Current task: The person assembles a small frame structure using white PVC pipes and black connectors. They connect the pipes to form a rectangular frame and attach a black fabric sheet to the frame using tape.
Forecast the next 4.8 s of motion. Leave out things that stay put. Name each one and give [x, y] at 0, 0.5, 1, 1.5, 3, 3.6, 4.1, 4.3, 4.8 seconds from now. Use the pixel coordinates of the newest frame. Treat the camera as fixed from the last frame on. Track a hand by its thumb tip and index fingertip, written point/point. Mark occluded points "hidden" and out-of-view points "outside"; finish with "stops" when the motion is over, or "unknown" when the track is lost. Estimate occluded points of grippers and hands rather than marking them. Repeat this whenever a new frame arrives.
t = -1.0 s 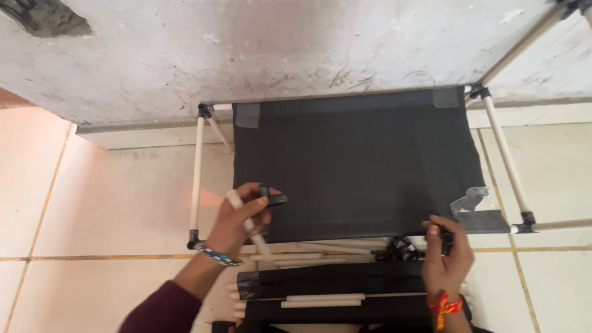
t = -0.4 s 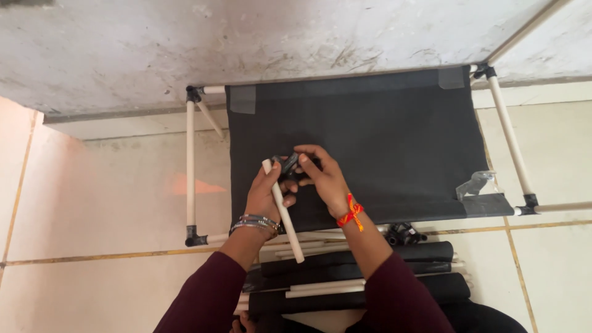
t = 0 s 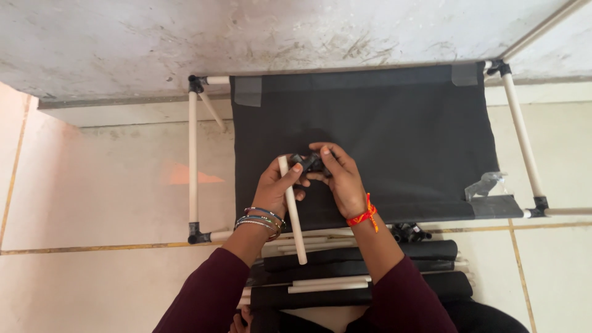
short white PVC pipe: [292, 210] [292, 215] [290, 221] [289, 220] [297, 219] [295, 220] [203, 132] [140, 73] [152, 49]
black plastic corner connector: [303, 163] [305, 161] [310, 157] [317, 155] [317, 152] [314, 155] [137, 87] [65, 42] [108, 9]
black plastic corner connector: hidden hidden hidden hidden [331, 162] [331, 166] [326, 167] [316, 177] [315, 178]
left hand: [299, 163]/[301, 161] [302, 164]/[304, 160] [316, 177]/[316, 165] [317, 180]/[317, 164] [318, 178]/[310, 169] [314, 173]/[301, 155] [209, 127]/[218, 118] [150, 70]/[150, 61] [165, 49]/[163, 45]
right hand: [324, 150]/[310, 149] [308, 170]/[304, 149] [314, 160]/[310, 145] [323, 156]/[318, 145] [318, 158]/[316, 142] [318, 158]/[313, 144] [314, 161]/[313, 147] [303, 171]/[303, 159] [301, 174]/[301, 164]

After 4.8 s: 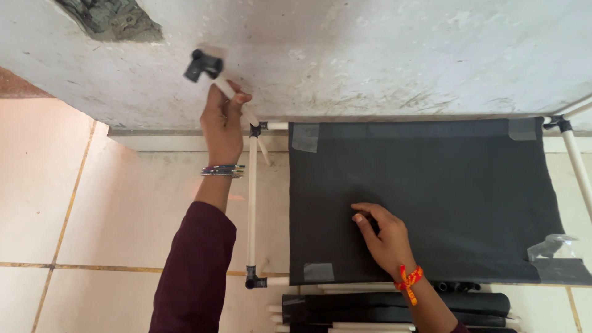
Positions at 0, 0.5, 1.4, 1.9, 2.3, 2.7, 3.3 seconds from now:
black plastic corner connector: [204, 65] [206, 51] [221, 52] stops
left hand: [239, 93]/[237, 90] [238, 90]/[232, 87] [244, 92]/[238, 88] [250, 108]/[245, 103] [249, 173]/[245, 155] [278, 232]/[255, 197] [326, 294]/[331, 289]

